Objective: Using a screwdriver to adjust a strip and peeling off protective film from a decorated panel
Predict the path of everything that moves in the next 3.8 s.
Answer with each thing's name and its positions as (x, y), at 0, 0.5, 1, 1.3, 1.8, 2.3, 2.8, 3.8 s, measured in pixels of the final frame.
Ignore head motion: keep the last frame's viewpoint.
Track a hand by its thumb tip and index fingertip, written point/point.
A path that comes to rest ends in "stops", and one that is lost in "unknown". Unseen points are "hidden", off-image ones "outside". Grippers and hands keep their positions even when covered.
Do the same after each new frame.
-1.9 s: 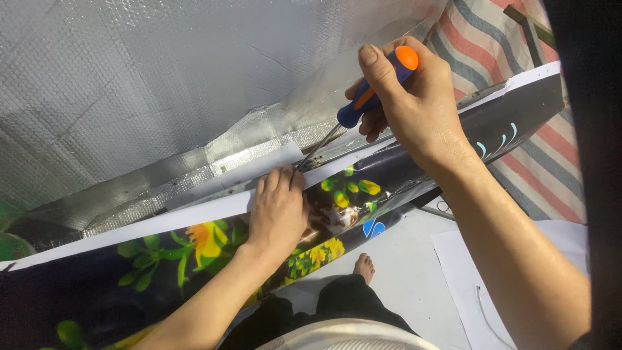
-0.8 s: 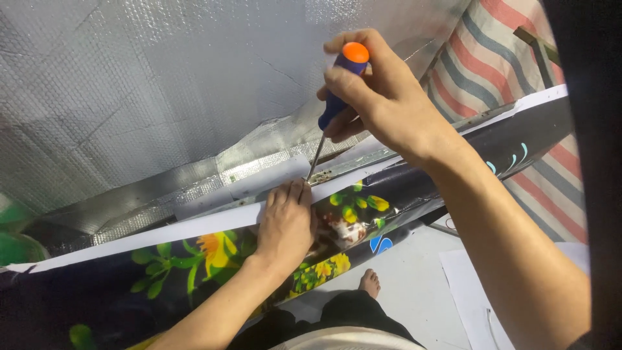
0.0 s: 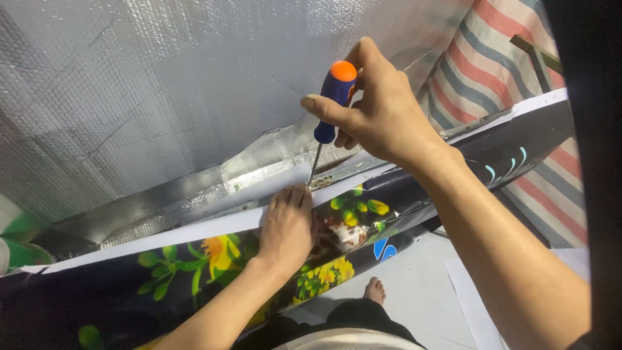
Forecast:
right hand: (305, 103)/(347, 80) (324, 87)/(320, 64) (318, 93)/(316, 64) (316, 91)/(355, 82) (310, 93)/(339, 90) (332, 98)/(316, 68) (310, 91)/(337, 77) (326, 95)/(326, 76)

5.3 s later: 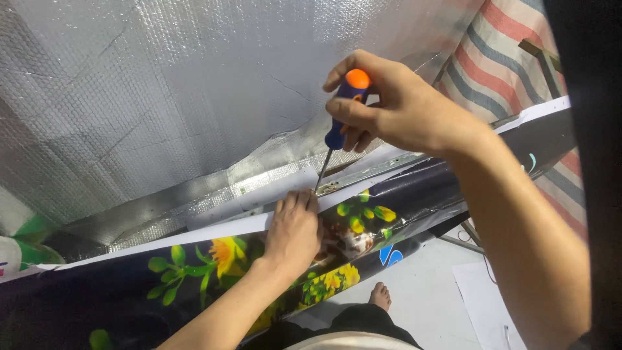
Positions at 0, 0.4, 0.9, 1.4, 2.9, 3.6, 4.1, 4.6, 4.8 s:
right hand: (330, 105)/(330, 93) (330, 112)/(341, 74) (340, 108)/(326, 87) (335, 114)/(319, 96) (318, 101)/(354, 91) (329, 106)/(318, 88) (335, 94)/(340, 70) (328, 74)/(355, 73) (332, 94)/(325, 90)

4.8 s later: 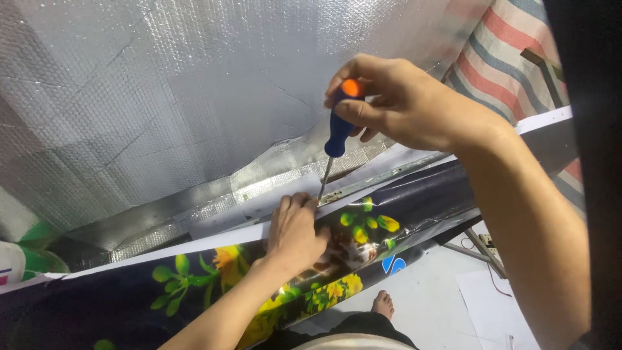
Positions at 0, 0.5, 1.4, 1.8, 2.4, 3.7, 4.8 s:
blue and orange screwdriver: (339, 134) (346, 133) (350, 132) (339, 137) (334, 143) (351, 139) (345, 138)
right hand: (339, 108)/(331, 104) (346, 94)/(353, 95) (342, 90)/(361, 81) (316, 100)/(329, 104) (328, 116)/(317, 115) (337, 91)/(363, 99) (337, 101)/(339, 85)

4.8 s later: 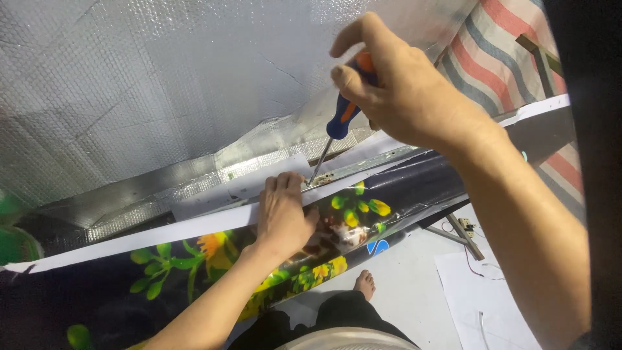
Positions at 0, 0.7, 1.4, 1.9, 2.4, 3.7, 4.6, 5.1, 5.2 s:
blue and orange screwdriver: (343, 116) (336, 116) (347, 121) (344, 114) (340, 112) (343, 115) (344, 116) (336, 130) (337, 130)
right hand: (337, 73)/(340, 55) (346, 88)/(337, 70) (353, 79)/(357, 84) (337, 68)/(356, 62) (339, 72)/(353, 71) (350, 77)/(355, 75) (339, 76)/(345, 45) (321, 62)/(334, 80) (329, 72)/(343, 65)

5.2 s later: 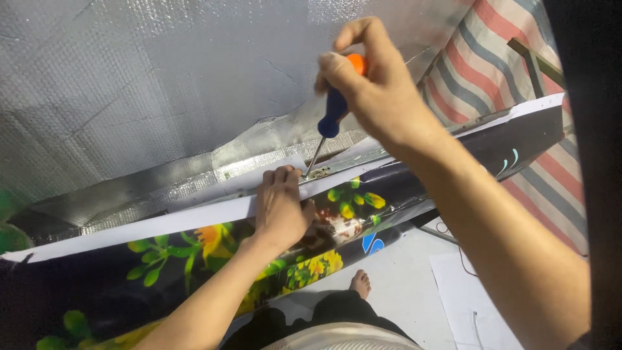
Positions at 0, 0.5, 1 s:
blue and orange screwdriver: (333, 115) (345, 116) (327, 104)
right hand: (326, 57)/(339, 51) (345, 85)/(364, 100) (322, 60)/(321, 67)

